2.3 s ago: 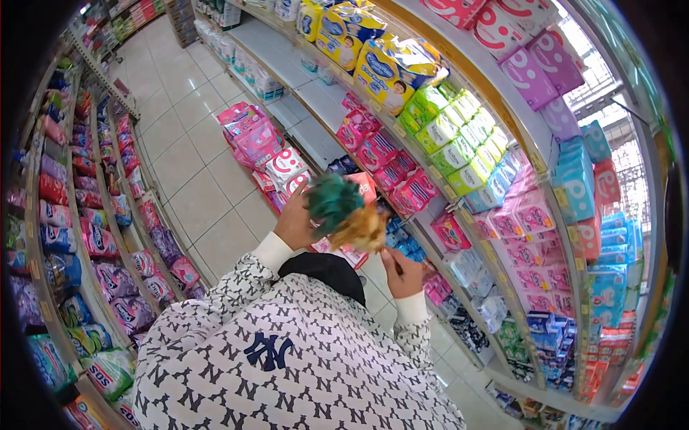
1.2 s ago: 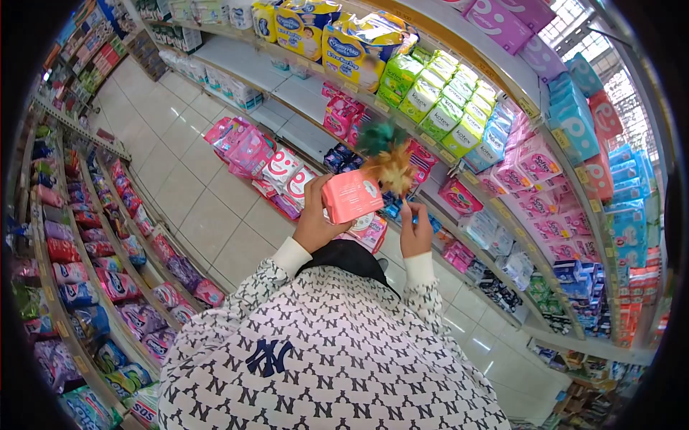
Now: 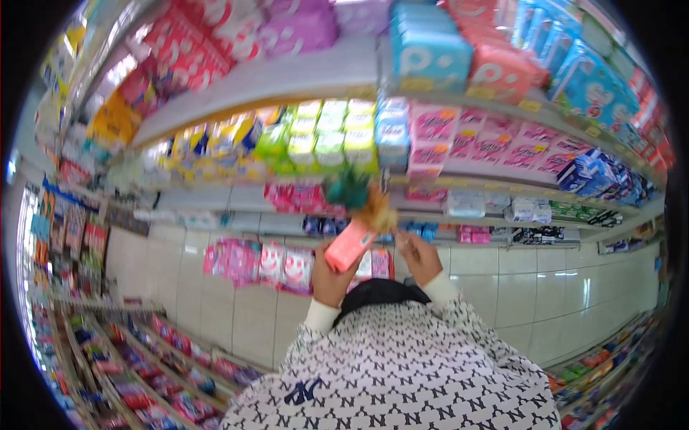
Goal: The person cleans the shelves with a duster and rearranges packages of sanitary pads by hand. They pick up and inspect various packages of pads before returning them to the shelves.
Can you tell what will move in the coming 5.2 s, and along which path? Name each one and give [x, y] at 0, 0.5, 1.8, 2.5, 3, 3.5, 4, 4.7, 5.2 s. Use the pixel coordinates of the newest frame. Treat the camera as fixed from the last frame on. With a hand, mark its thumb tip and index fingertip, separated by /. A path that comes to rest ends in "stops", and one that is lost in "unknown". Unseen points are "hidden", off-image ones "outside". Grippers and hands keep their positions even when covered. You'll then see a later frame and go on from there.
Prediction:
green and brown feather duster: [364, 202] [471, 141] [606, 151] [582, 154] [581, 163] [580, 172] [583, 177] [575, 179] [514, 273]
coral Everyday pad pack: [349, 246] [430, 195] outside outside [487, 1] [484, 2] outside outside outside
left hand: [360, 259]/[337, 241] [418, 173]/[410, 158] outside outside outside outside outside outside [368, 312]/[361, 309]
right hand: [399, 246]/[398, 233] [474, 220]/[483, 166] [565, 162]/[555, 155] [539, 173]/[531, 172] [537, 181]/[531, 180] [538, 186]/[532, 186] [542, 191]/[536, 189] [551, 210]/[546, 207] [511, 289]/[510, 296]

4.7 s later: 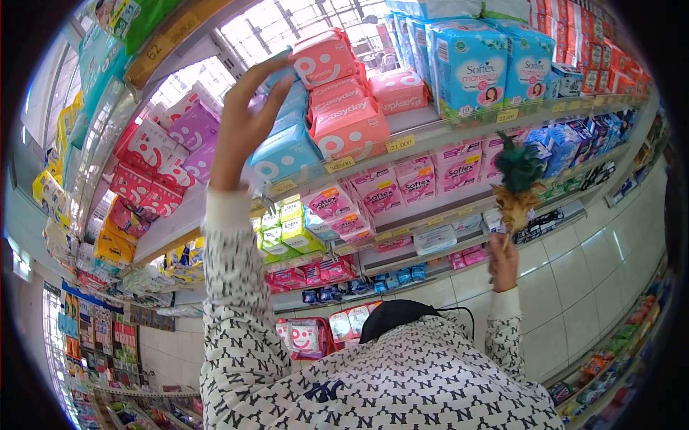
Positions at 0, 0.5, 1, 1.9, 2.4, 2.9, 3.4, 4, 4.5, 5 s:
green and brown feather duster: [517, 191] [508, 285] [399, 307] [369, 303] [383, 326] [413, 372] [461, 283] [415, 273] [351, 313] [384, 260]
pink and white iFree pack: [360, 318] [360, 318] [360, 318] [356, 318] [354, 353] [402, 347] [421, 354] [380, 328] [324, 341] [329, 329]
left hand: [288, 83]/[289, 65] [362, 367]/[358, 365] [375, 361]/[376, 365] [361, 330]/[357, 323] [364, 359]/[367, 353] [381, 360]/[396, 347] [391, 360]/[411, 348] [354, 334]/[366, 319] [311, 333]/[339, 317] [318, 324]/[351, 310]
right hand: [495, 240]/[491, 236] [510, 302]/[511, 309] [407, 320]/[419, 325] [371, 318]/[377, 316] [394, 341]/[399, 343] [453, 365]/[451, 359] [484, 314]/[483, 312] [408, 332]/[411, 324] [393, 328]/[395, 324] [408, 297]/[408, 298]

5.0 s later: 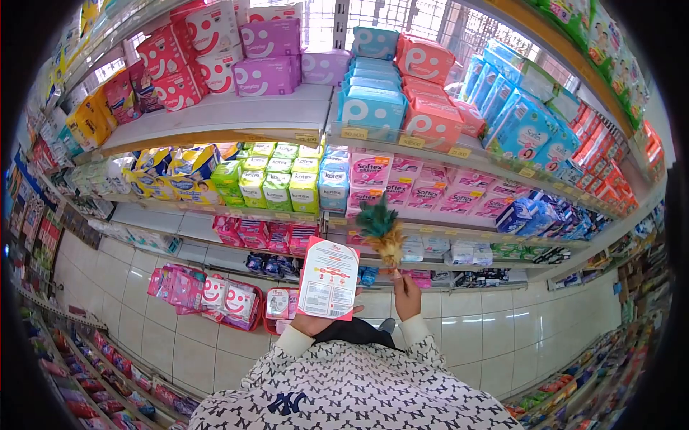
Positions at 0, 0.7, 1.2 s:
green and brown feather duster: [384, 236] [446, 255] [551, 219]
pink and white iFree pack: [328, 279] [388, 248] [489, 148]
left hand: [310, 274]/[345, 271] [381, 268]/[358, 233] [505, 115]/[502, 101]
right hand: [395, 277]/[393, 280] [407, 284]/[412, 278] [508, 238]/[508, 224]

